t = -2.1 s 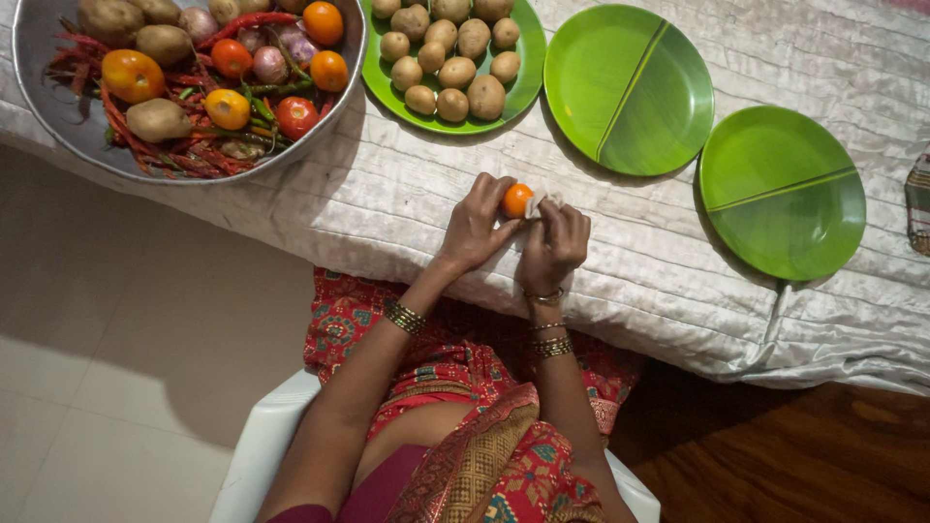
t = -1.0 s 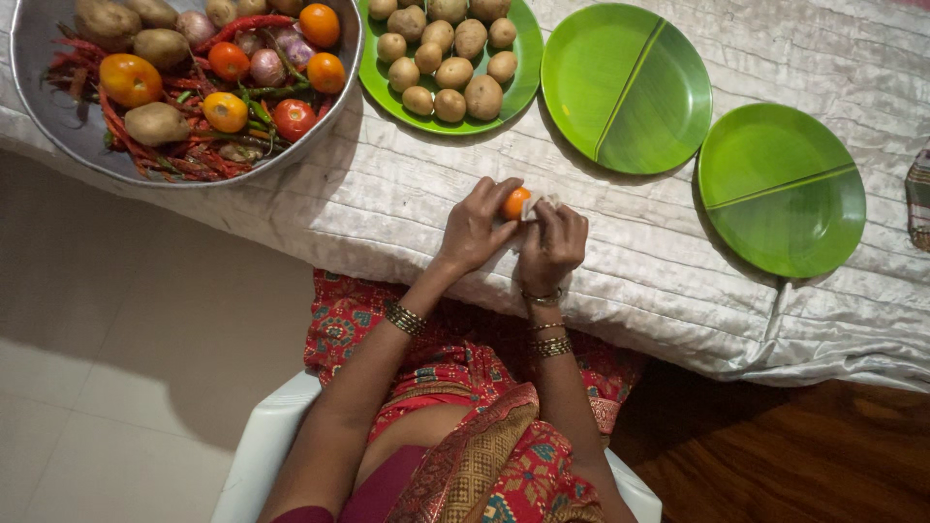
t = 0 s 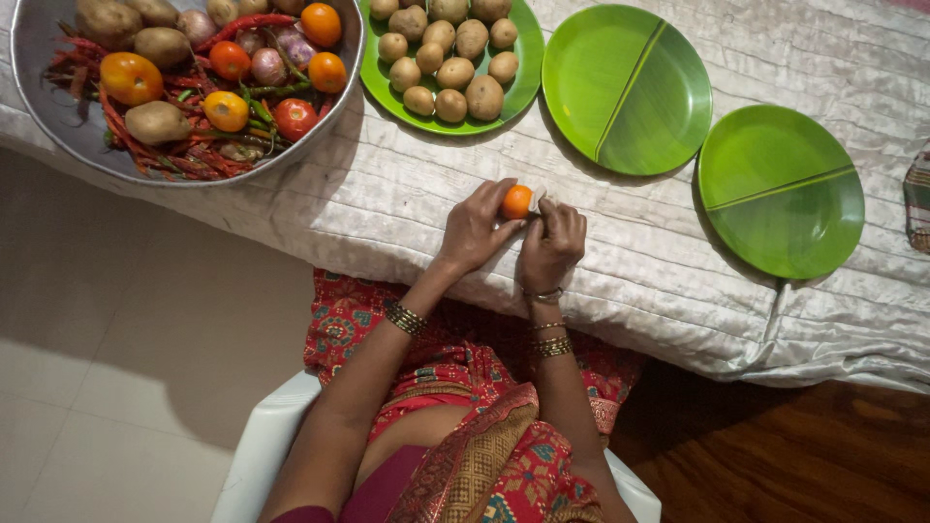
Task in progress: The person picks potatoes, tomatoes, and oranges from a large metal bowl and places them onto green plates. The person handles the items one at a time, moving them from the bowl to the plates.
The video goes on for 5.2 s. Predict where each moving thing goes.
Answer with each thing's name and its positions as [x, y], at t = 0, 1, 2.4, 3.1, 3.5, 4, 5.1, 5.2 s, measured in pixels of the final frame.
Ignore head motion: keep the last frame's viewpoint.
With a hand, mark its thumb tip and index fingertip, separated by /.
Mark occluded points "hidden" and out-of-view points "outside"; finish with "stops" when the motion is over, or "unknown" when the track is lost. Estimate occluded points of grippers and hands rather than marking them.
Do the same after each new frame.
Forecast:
small white wiping cloth: [541, 203] [532, 204] [524, 205] [513, 214] [540, 202] [540, 204] [531, 207] [523, 204]
left hand: [520, 224]/[512, 179] [519, 224]/[508, 184] [520, 225]/[514, 187] [508, 225]/[516, 190] [522, 236]/[517, 191] [521, 235]/[526, 193] [520, 232]/[514, 187] [517, 230]/[516, 183]
right hand: [543, 219]/[542, 202] [536, 219]/[537, 201] [531, 224]/[527, 202] [508, 218]/[509, 209] [546, 223]/[541, 197] [549, 225]/[542, 198] [543, 223]/[537, 200] [533, 225]/[527, 202]

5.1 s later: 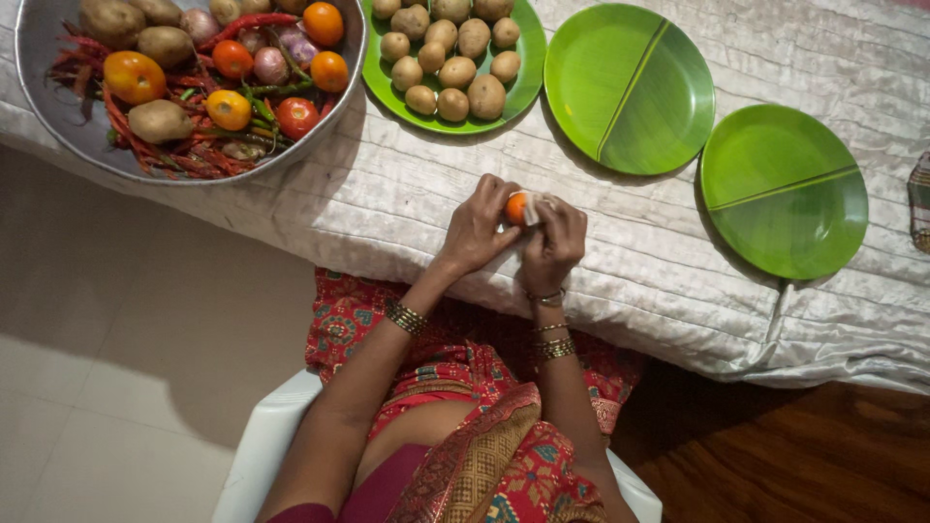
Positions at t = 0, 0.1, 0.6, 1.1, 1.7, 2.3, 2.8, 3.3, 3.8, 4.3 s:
small white wiping cloth: [533, 206] [525, 204] [529, 204] [535, 205] [529, 203] [548, 203] [539, 202] [548, 202] [545, 203] [560, 207]
left hand: [522, 231]/[516, 187] [519, 230]/[518, 183] [514, 227]/[513, 184] [519, 226]/[510, 187] [517, 226]/[521, 178] [518, 226]/[519, 181] [516, 225]/[518, 180] [515, 223]/[517, 181] [515, 218]/[511, 178] [512, 214]/[508, 178]
right hand: [545, 223]/[539, 199] [535, 225]/[529, 201] [544, 222]/[535, 194] [538, 213]/[540, 199] [533, 214]/[533, 201] [544, 214]/[544, 198] [536, 213]/[538, 202] [545, 211]/[545, 198] [542, 213]/[543, 199] [571, 212]/[576, 200]

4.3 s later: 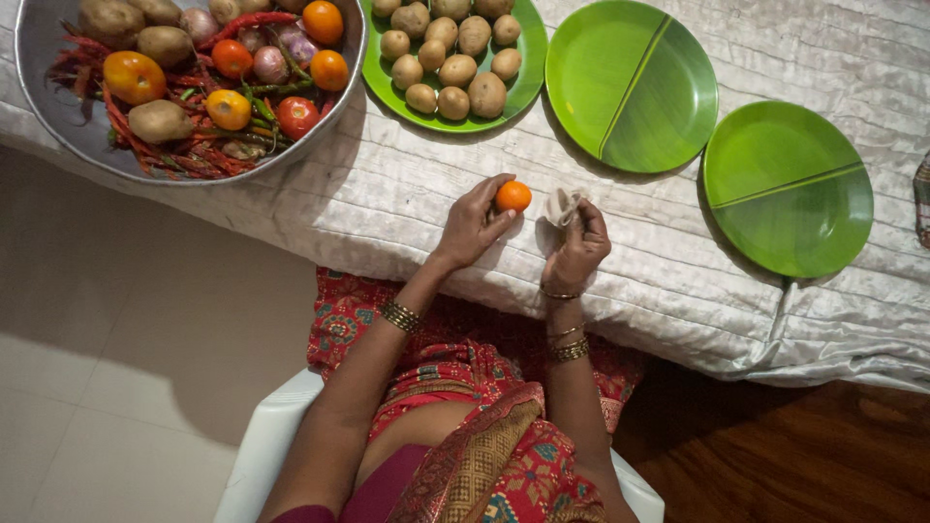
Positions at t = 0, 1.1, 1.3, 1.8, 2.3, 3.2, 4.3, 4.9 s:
small orange tomato: [513, 196] [517, 207] [521, 204] [623, 120] [650, 89] [629, 105] stops
red tomato: [296, 116] [296, 116] [296, 116] [296, 116] [296, 116] [296, 116] [309, 127] [369, 120]
small white wiping cloth: [561, 206] [530, 204] [547, 214] [552, 224] [550, 214] [548, 218] [545, 231] [544, 229]
left hand: [513, 213]/[509, 176] [520, 228]/[521, 187] [524, 222]/[520, 181] [604, 138]/[620, 103] [633, 101]/[636, 80] [613, 117]/[628, 64] [315, 130]/[318, 112] [388, 160]/[378, 89]
right hand: [573, 211]/[577, 199] [537, 215]/[538, 203] [548, 210]/[550, 195] [546, 218]/[550, 210] [549, 219]/[553, 203] [552, 223]/[554, 207] [553, 231]/[551, 216] [549, 228]/[548, 216]

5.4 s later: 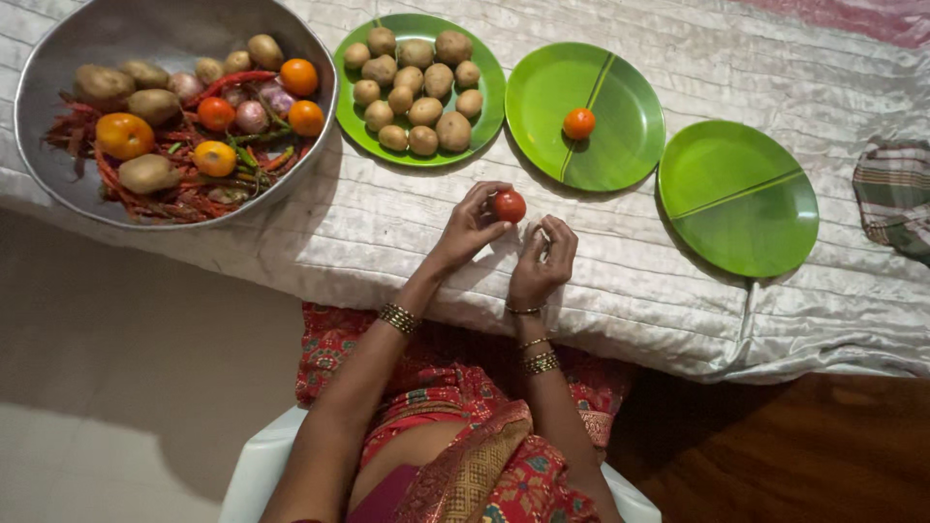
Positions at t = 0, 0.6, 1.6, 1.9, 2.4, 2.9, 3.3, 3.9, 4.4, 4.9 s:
red tomato: [507, 206] [508, 220] [494, 214] [498, 211] [500, 221] [503, 227] [498, 215] [507, 223] stops
small white wiping cloth: [535, 235] [530, 234] [544, 229] [514, 231] [523, 229] [522, 228] [517, 228] [524, 239] [522, 227] [530, 240]
left hand: [509, 228]/[511, 189] [505, 239]/[511, 201] [490, 214]/[496, 200] [495, 215]/[505, 196] [501, 225]/[496, 212] [500, 222]/[512, 214] [500, 222]/[511, 199] [509, 245]/[507, 203] [500, 245]/[515, 203] [504, 236]/[510, 200]
right hand: [536, 233]/[541, 219] [526, 229]/[528, 214] [537, 227]/[549, 220] [512, 235]/[515, 229] [524, 231]/[528, 215] stops

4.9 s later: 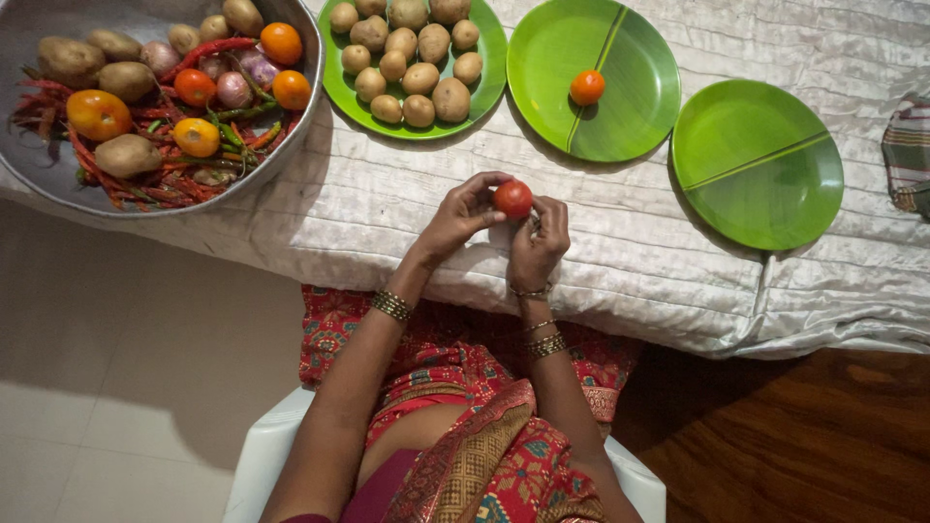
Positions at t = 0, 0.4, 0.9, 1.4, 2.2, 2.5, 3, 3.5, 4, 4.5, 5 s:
red tomato: [513, 199] [494, 192] [495, 192] [492, 194] [498, 202] [496, 199] [501, 194] [501, 190] [501, 196] stops
small white wiping cloth: [533, 221] [514, 208] [514, 209] [511, 210] [531, 207] [524, 209] [524, 204] [525, 203] [519, 209] [529, 207] [528, 202]
left hand: [505, 217]/[511, 178] [497, 199]/[504, 172] [495, 200]/[504, 176] [495, 204]/[505, 174] [506, 227]/[512, 185] [506, 221]/[492, 181] [503, 217]/[506, 184] [500, 211]/[495, 197] [507, 221]/[510, 178] [500, 210]/[508, 176] [494, 197]/[510, 182]

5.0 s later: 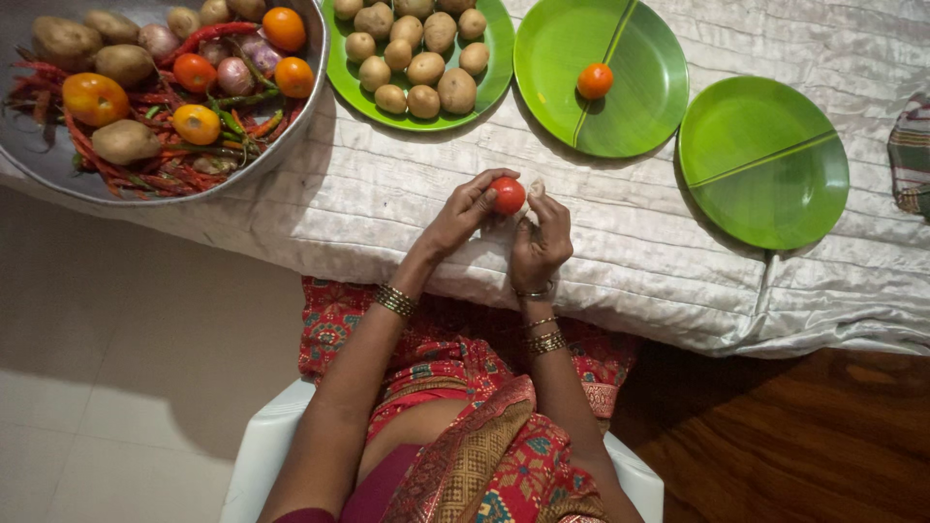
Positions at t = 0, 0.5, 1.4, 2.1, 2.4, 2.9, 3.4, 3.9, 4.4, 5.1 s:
left hand: [499, 192]/[515, 177] [509, 208]/[515, 173] [507, 214]/[515, 177] [512, 215]/[515, 178] [514, 219]/[514, 174] [503, 198]/[513, 186] [494, 191]/[515, 189] [513, 207]/[515, 184] [511, 223]/[522, 176] [510, 226]/[523, 169]
right hand: [528, 218]/[531, 194] [525, 219]/[526, 194] [523, 220]/[525, 195] [524, 218]/[527, 192] [534, 211]/[558, 189] [527, 215]/[531, 195] [527, 217]/[530, 196] [524, 217]/[525, 201] [530, 219]/[534, 194] [531, 218]/[534, 194]

